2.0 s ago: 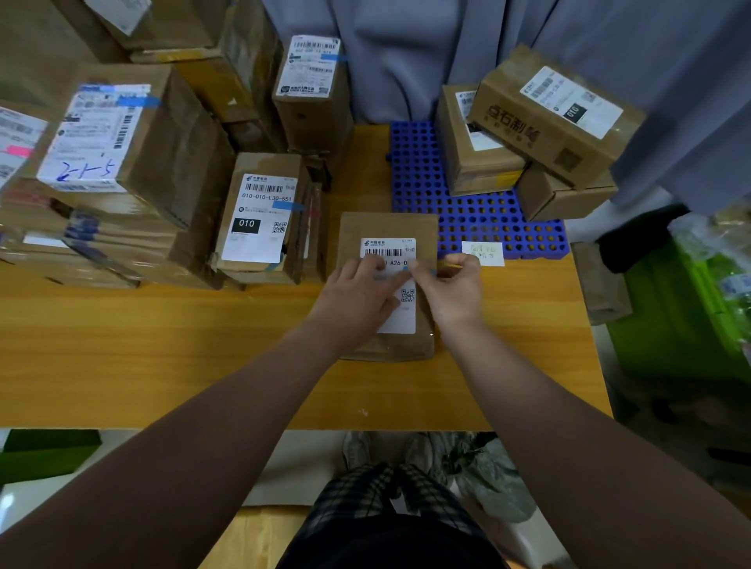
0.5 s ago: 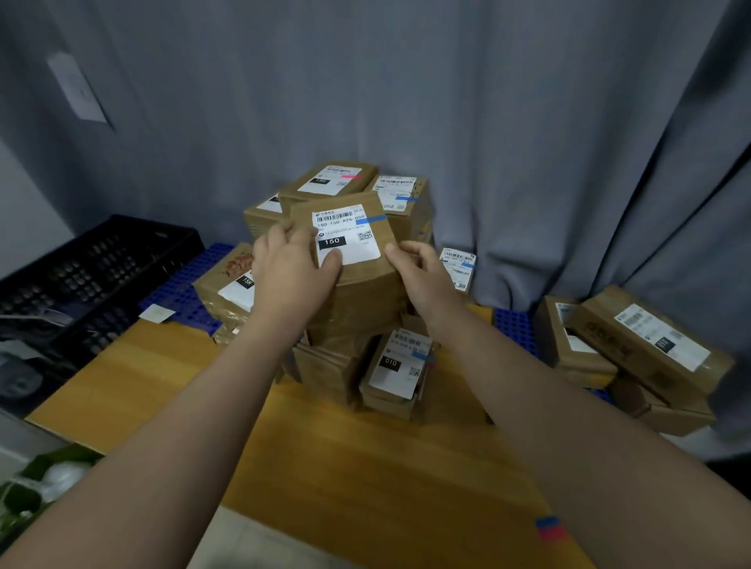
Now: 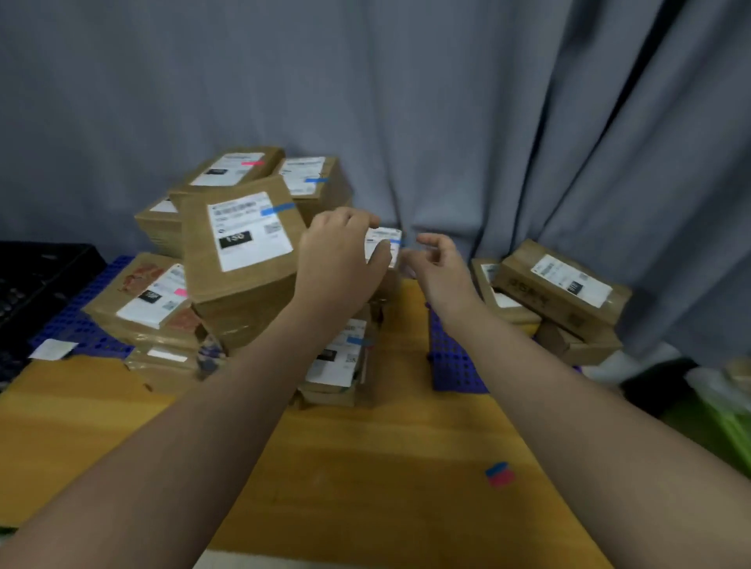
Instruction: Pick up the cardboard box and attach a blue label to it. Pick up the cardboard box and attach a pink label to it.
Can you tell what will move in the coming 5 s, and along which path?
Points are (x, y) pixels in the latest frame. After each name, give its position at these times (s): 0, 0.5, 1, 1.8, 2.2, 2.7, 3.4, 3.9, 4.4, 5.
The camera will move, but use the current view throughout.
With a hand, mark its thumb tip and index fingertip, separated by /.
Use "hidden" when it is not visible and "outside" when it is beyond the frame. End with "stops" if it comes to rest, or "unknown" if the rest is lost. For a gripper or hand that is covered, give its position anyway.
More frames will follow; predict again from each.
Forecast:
cardboard box marked 150: (244, 258) (244, 258) (212, 256) (230, 245) (216, 267) stops
flat cardboard box marked 010: (563, 290) (563, 290) (563, 290) (563, 290) (563, 290) (550, 278) (483, 275) (444, 357) (432, 442) (439, 446)
pink and blue sticky label pad: (499, 474) (499, 474) (499, 474) (499, 474) (499, 474) (499, 474) (499, 474) (499, 474) (503, 482) (491, 432)
left hand: (381, 237)/(373, 221) (444, 266)/(428, 268) (329, 233)/(328, 212) (323, 222)/(303, 205) (461, 263)/(449, 253) (517, 286)/(504, 280) (485, 289)/(457, 270) (435, 360)/(414, 347) (422, 438)/(402, 429) (441, 421)/(437, 401)
right hand: (402, 248)/(415, 236) (465, 282)/(460, 278) (286, 305)/(297, 248) (297, 289)/(314, 230) (470, 292)/(485, 254) (564, 310)/(582, 263) (507, 288)/(519, 267) (485, 365)/(476, 369) (514, 484)/(505, 458) (487, 433)/(491, 438)

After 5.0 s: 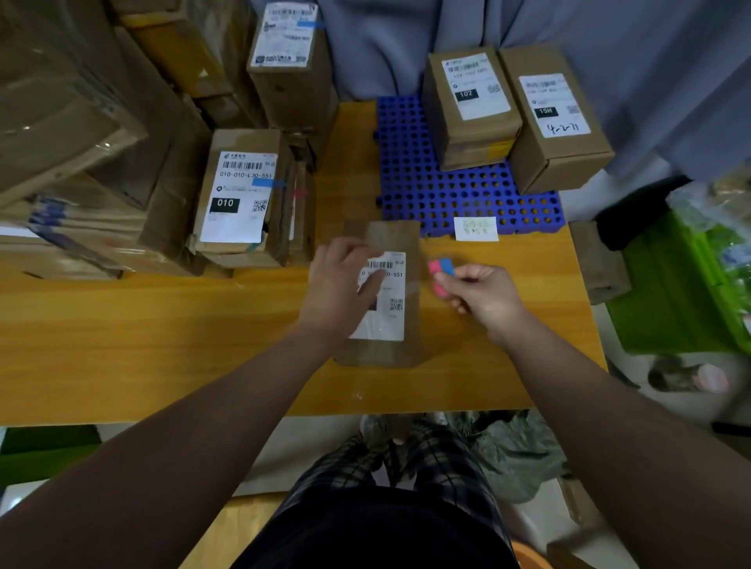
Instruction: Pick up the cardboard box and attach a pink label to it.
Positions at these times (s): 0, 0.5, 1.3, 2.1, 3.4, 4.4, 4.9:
flat cardboard box marked 010: (381, 296) (377, 300) (377, 300) (377, 300) (375, 293) (331, 318) (317, 328)
pink and blue sticky label pad: (441, 273) (391, 244) (389, 241) (430, 259) hidden (446, 289) (446, 289)
pink sticky label: hidden hidden hidden (378, 254) (399, 272) (342, 313) (335, 318)
left hand: (380, 269)/(375, 247) (387, 260)/(385, 228) (386, 253)/(380, 260) (363, 231)/(365, 245) (378, 303)/(377, 255) (348, 318)/(331, 294) (380, 224)/(370, 205)
right hand: (436, 276)/(441, 280) (398, 247)/(388, 244) (387, 254)/(381, 247) (424, 268)/(425, 260) (405, 268)/(414, 272) (357, 313)/(371, 298) (441, 210)/(437, 214)

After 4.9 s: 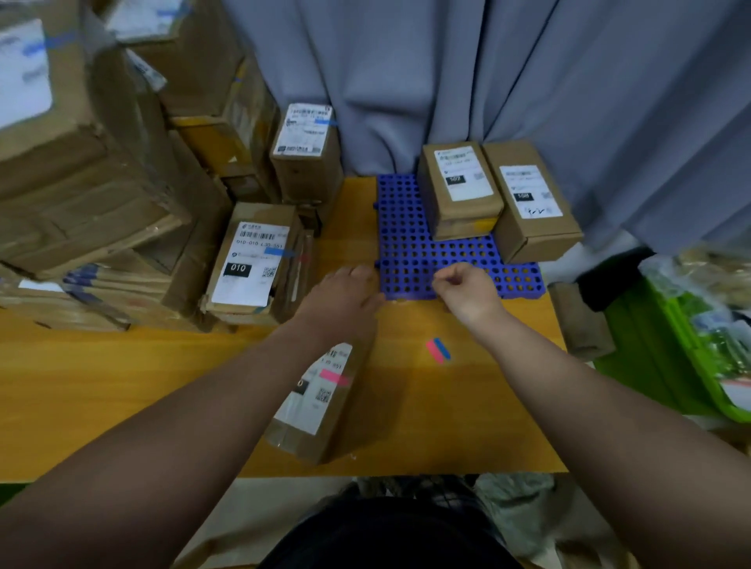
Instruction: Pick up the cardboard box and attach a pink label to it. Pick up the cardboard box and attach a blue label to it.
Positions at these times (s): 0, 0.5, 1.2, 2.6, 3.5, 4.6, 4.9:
cardboard box marked 102: (461, 188) (468, 175) (412, 223) (429, 330) (412, 353) stops
pink and blue sticky label pad: (438, 350) (438, 350) (438, 350) (496, 337) (442, 327) (432, 324) (432, 334)
left hand: (380, 292)/(372, 273) (456, 192)/(419, 194) (410, 254)/(377, 234) (427, 339)/(388, 321) (443, 332)/(436, 305) (439, 334)/(435, 317) (439, 334)/(434, 325)
right hand: (434, 280)/(431, 283) (470, 208)/(482, 194) (441, 256)/(459, 225) (493, 345)/(499, 344) (450, 324)/(438, 331) (442, 326)/(427, 336) (446, 330)/(429, 342)

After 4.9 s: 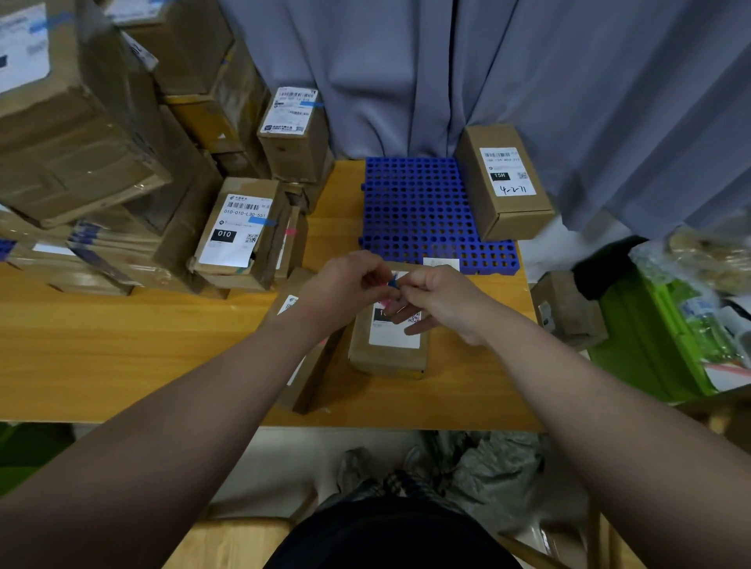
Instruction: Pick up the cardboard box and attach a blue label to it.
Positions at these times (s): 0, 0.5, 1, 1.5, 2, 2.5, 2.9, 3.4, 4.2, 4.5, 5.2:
pink and blue sticky label pad: (388, 290) (384, 294) (388, 291) (391, 290) (401, 298) (412, 305) (427, 302) (434, 317) (444, 340) stops
blue sticky label: hidden hidden hidden hidden hidden hidden (399, 286) (395, 293) (416, 283) (410, 292) (394, 309)
left hand: (396, 291)/(390, 282) (388, 280)/(391, 272) (383, 276)/(384, 276) (386, 276)/(384, 280) (405, 290)/(397, 298) (416, 284)/(409, 293) (388, 276)/(384, 292) (384, 285)/(389, 296) (387, 327)/(396, 282) (391, 323)/(402, 276) (381, 337)/(387, 297)
right hand: (402, 288)/(387, 298) (399, 293)/(388, 296) (404, 291)/(393, 299) (407, 285)/(393, 286) (410, 285)/(400, 293) (417, 291)/(408, 292) (440, 301)/(434, 293) (409, 301)/(414, 283) (423, 286)/(432, 291) (420, 294)/(429, 297) (402, 299)/(418, 297)

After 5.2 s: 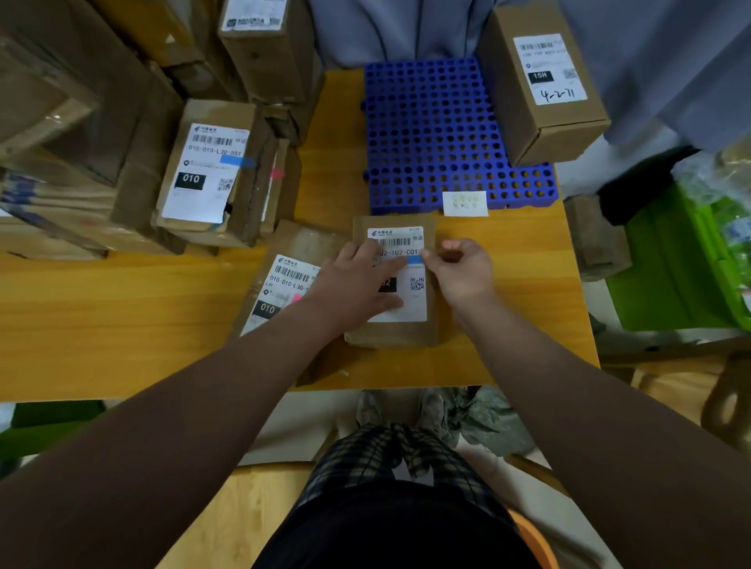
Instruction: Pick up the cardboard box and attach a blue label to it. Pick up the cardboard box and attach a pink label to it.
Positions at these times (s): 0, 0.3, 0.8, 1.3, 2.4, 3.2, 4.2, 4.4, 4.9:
cardboard box marked 102: (394, 282) (385, 285) (418, 290) stops
long cardboard box marked 15H: (543, 82) (543, 82) (543, 82) (545, 73) (382, 163) (370, 247) (366, 254) stops
pink and blue sticky label pad: (470, 288) (470, 288) (470, 288) (470, 288) (470, 288) (470, 288) (472, 296) (485, 283) (531, 131)
left hand: (401, 293)/(404, 246) (392, 278)/(390, 250) (438, 176)/(427, 169) (446, 130)/(443, 135) (361, 226)/(313, 139) (381, 245)/(365, 205) (481, 305)/(455, 273) (490, 286)/(479, 272) (521, 136)/(511, 88)
right hand: (423, 246)/(440, 242) (441, 244)/(439, 241) (503, 158)/(547, 129) (519, 126)/(579, 67) (415, 170)/(440, 108) (487, 254)/(480, 262) (518, 286)/(511, 286) (506, 279)/(498, 277) (537, 129)/(532, 142)

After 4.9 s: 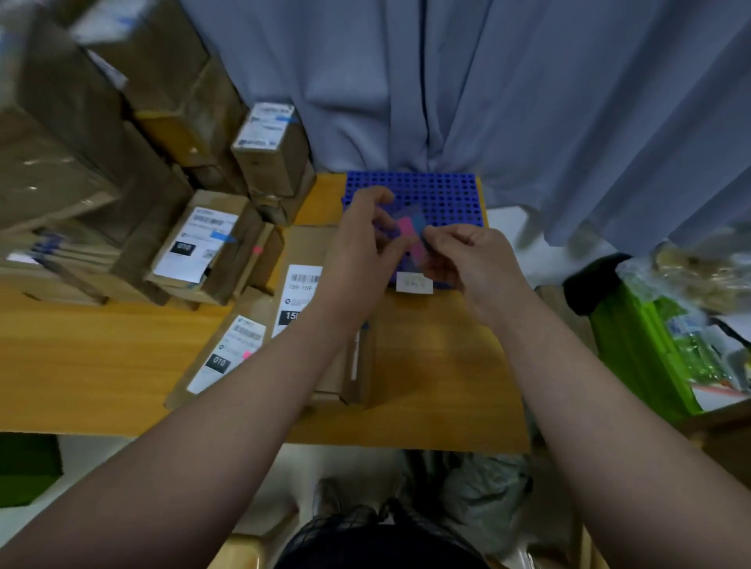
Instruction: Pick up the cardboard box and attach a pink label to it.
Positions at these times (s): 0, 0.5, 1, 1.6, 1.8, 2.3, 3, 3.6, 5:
pink and blue sticky label pad: (412, 232) (376, 204) (356, 209) (349, 230) (352, 233) (404, 285) (400, 353) hidden hidden
pink sticky label: hidden hidden hidden hidden hidden (342, 247) (349, 289) (309, 277) (332, 297)
left hand: (412, 234)/(400, 204) (384, 226)/(372, 202) (370, 239)/(351, 222) (352, 238)/(352, 241) (344, 238)/(345, 242) (325, 241)/(327, 250) (349, 284)/(333, 297) (288, 255)/(302, 279) (298, 307)/(303, 285)
right hand: (424, 231)/(418, 239) (390, 203)/(380, 210) (371, 209)/(364, 218) (366, 229)/(357, 238) (368, 236)/(362, 240) (404, 297)/(404, 295) (397, 299)/(406, 282) (320, 269)/(323, 276) (346, 289)/(366, 290)

